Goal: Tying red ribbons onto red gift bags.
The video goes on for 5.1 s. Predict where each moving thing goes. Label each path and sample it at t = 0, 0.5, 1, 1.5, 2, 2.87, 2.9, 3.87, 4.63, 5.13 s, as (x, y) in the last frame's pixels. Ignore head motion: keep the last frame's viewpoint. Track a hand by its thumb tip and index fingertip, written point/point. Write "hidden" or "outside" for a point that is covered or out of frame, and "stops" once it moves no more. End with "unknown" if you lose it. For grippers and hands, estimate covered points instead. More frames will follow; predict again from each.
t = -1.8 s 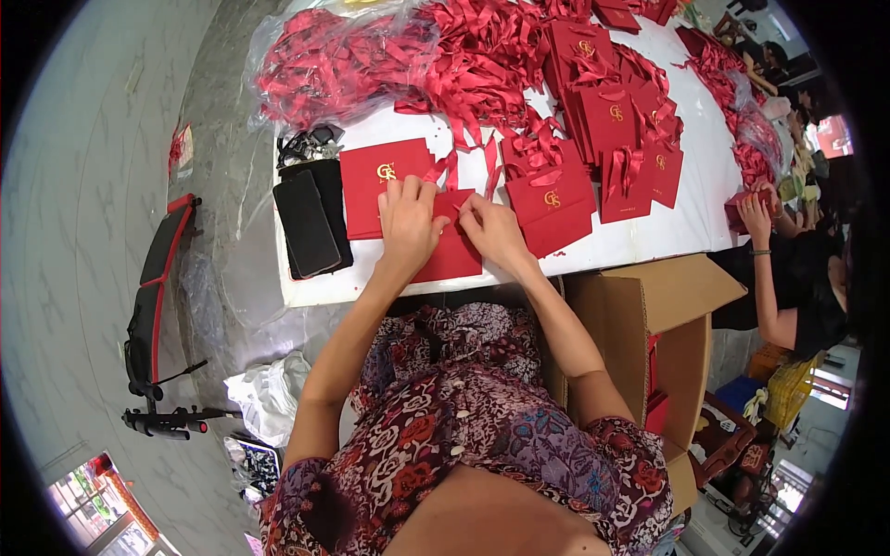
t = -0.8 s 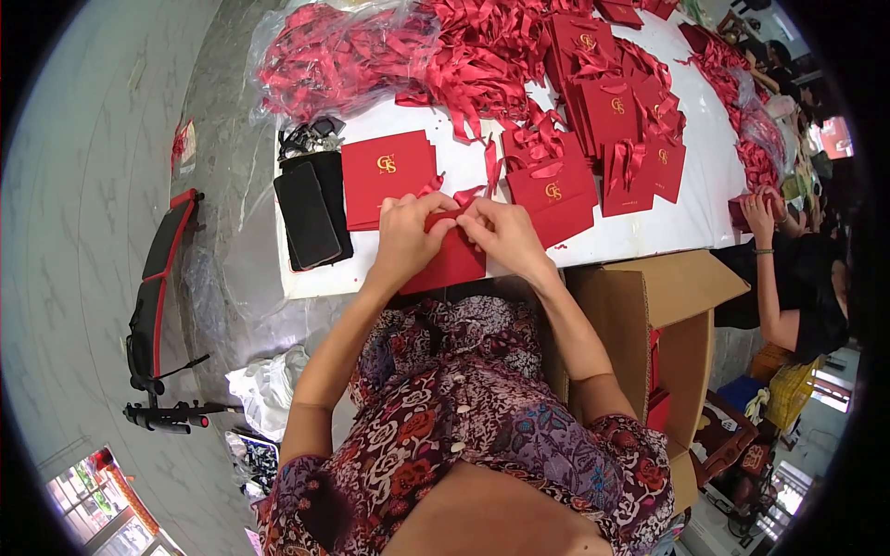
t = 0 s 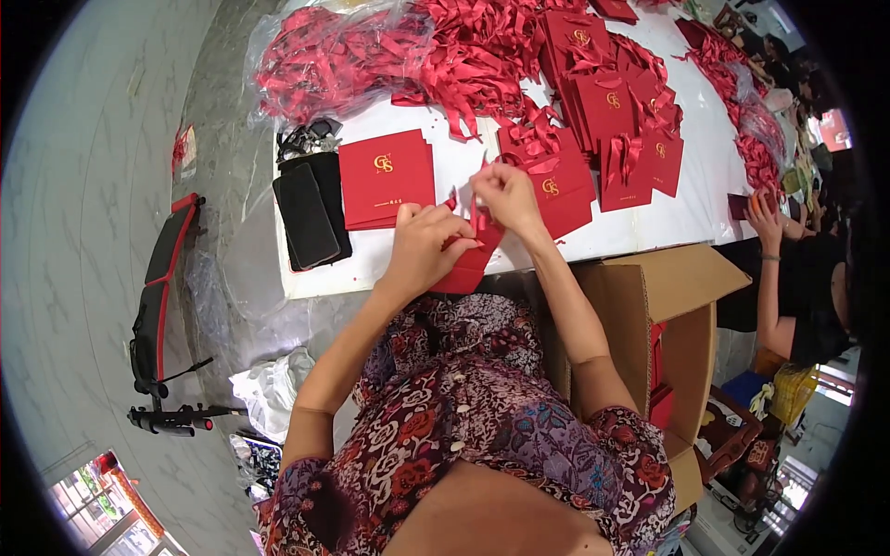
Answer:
red gift bag with gold logo: (459, 256) (447, 245) (453, 225) (448, 234) (447, 240) (461, 253) (460, 256) (462, 258) stops
red satin ribbon: (478, 214) (470, 215) (477, 214) (477, 184) (477, 185) (450, 235) (448, 236) (468, 245) stops
left hand: (471, 243)/(462, 235) (448, 201)/(440, 192) (449, 242)/(450, 239) (433, 210)/(433, 207) (428, 216)/(421, 191) (440, 219)/(434, 212) (442, 223)/(437, 215) (457, 226)/(443, 212) (445, 208)/(437, 207) (461, 206)/(461, 204)
right hand: (474, 183)/(473, 187) (473, 224)/(479, 229) (490, 183)/(495, 186) (440, 224)/(441, 212) (440, 209)/(447, 203) (457, 204)/(456, 198) (457, 206)/(456, 201) (449, 187)/(445, 193) (477, 201)/(489, 203) (465, 212)/(474, 208)

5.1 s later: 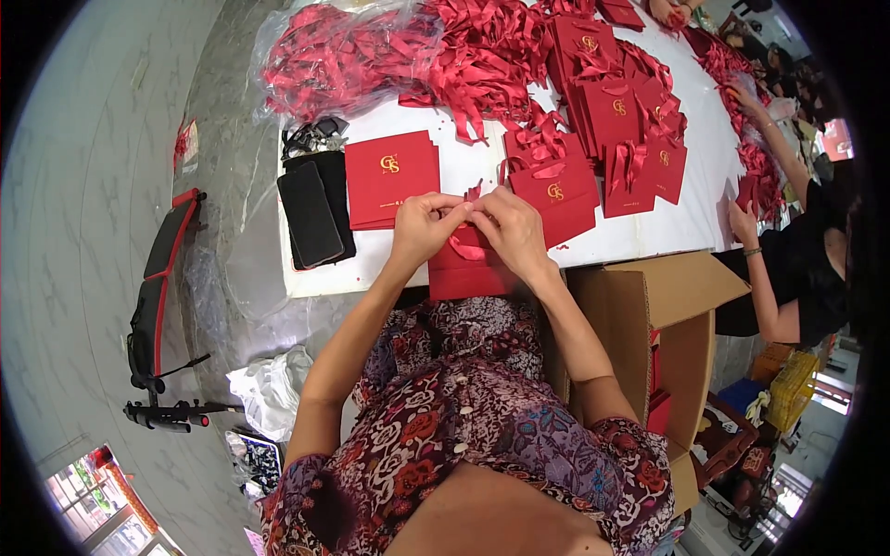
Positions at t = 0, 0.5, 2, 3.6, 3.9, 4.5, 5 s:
red gift bag with gold logo: (469, 264) (473, 251) (545, 155) stops
red gift bag with gold logo: (389, 177) (389, 177) (389, 177) (389, 177) (389, 177) (443, 236) (451, 240)
red satin ribbon: hidden hidden hidden (460, 160) (464, 157) (495, 211) (482, 215)
left hand: (466, 208)/(466, 206) (470, 214)/(467, 197) (491, 202)/(483, 159) (465, 211)/(472, 205) (465, 212)/(471, 206) (449, 221)/(440, 190) (454, 216)/(457, 202)
right hand: (471, 215)/(479, 211) (485, 188)/(483, 183) (545, 177)/(571, 155) (479, 205)/(484, 189) (484, 213)/(486, 209) (506, 225)/(516, 226) (470, 208)/(481, 211)

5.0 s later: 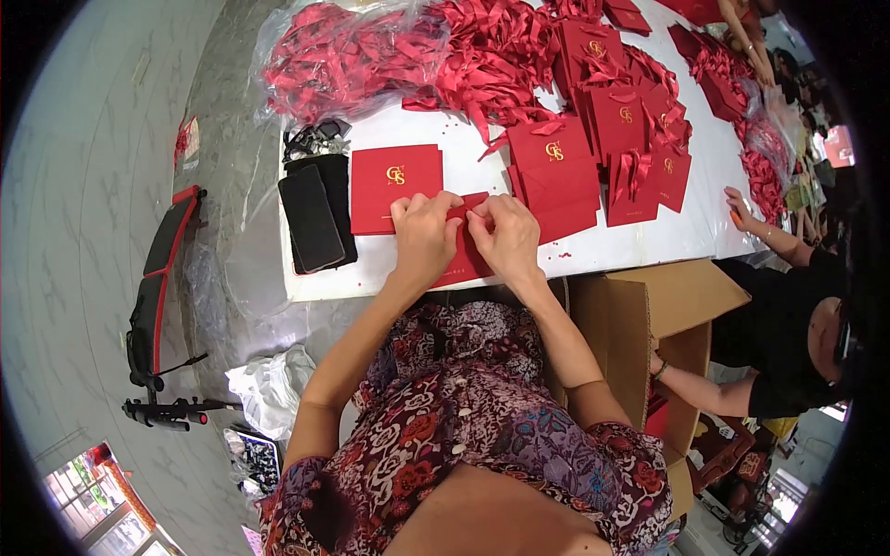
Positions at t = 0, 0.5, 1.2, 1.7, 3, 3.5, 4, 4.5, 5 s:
red gift bag with gold logo: (453, 245) (440, 259) (452, 262) (427, 244) (462, 239) (469, 242) (467, 254) (461, 266) (460, 258)
red satin ribbon: (484, 220) (476, 226) (502, 253) (479, 230) (464, 179) (488, 197) (471, 194) (488, 268) (473, 252)
left hand: (456, 221)/(460, 207) (455, 231)/(459, 218) (480, 247)/(472, 236) (446, 213)/(432, 206) (430, 216)/(432, 199) (436, 217)/(443, 205) (450, 217)/(446, 209) (464, 238)/(462, 229) (454, 223)/(451, 216)
right hand: (472, 213)/(483, 216) (468, 226)/(478, 217) (473, 199)/(475, 202) (499, 219)/(502, 214) (466, 210)/(471, 203) (452, 218)/(458, 216) (451, 223)/(464, 210) (463, 224)/(462, 230) (457, 188)/(451, 194)

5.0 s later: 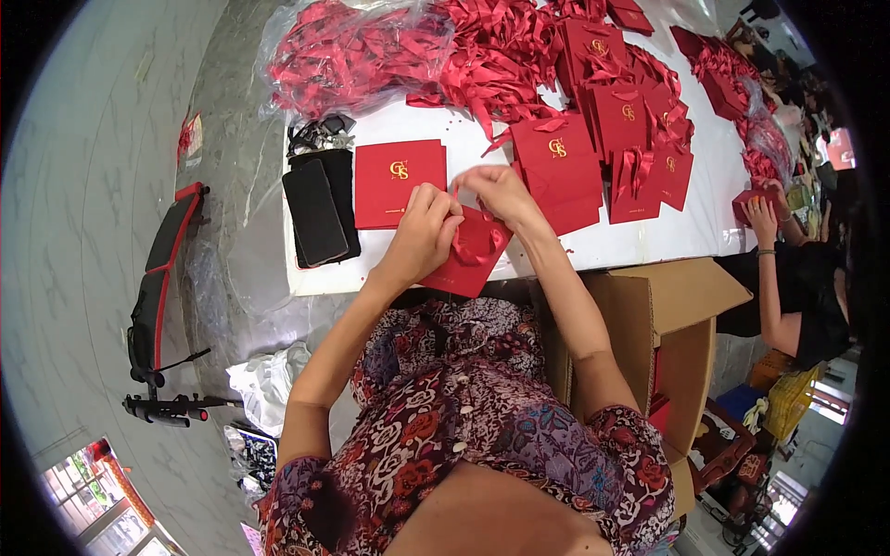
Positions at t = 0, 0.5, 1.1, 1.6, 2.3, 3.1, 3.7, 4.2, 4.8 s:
red gift bag with gold logo: (463, 253) (466, 258) (470, 261) (471, 260) (438, 200) (439, 213) (439, 212) (439, 212) (445, 218)
red satin ribbon: (477, 247) (475, 238) (477, 245) (472, 247) (471, 177) (434, 148) stops
red satin ribbon: hidden hidden hidden hidden hidden hidden (466, 107) (473, 149) (499, 199)
left hand: (458, 218)/(455, 211) (457, 202)/(440, 191) (464, 199)/(453, 194) (463, 193)/(466, 194) (443, 232)/(431, 208) (448, 255)/(449, 209) (459, 210)/(453, 185) (473, 229)/(481, 233) (451, 202)/(444, 166)
right hand: (461, 184)/(455, 190) (468, 186)/(483, 184) (476, 187)/(483, 188) (476, 191)/(478, 191) (502, 125)/(496, 131) (488, 125)/(494, 118) (473, 128)/(484, 126) (484, 213)/(482, 202) (494, 197)/(496, 189)

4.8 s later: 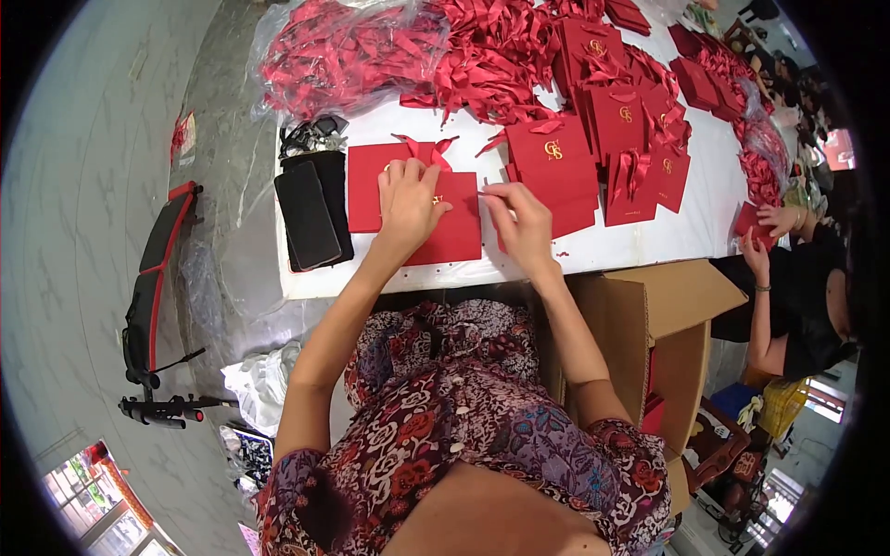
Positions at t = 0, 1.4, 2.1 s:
red gift bag with gold logo: (438, 220) (446, 252) (431, 229)
red satin ribbon: (426, 150) (444, 175) (413, 163)
red satin ribbon: (492, 202) (494, 246) (462, 192)
left hand: (444, 204)/(438, 167) (465, 229)/(468, 216) (438, 196)/(428, 185)
right hand: (488, 200)/(490, 191) (476, 216)/(479, 220) (482, 211)/(482, 214)

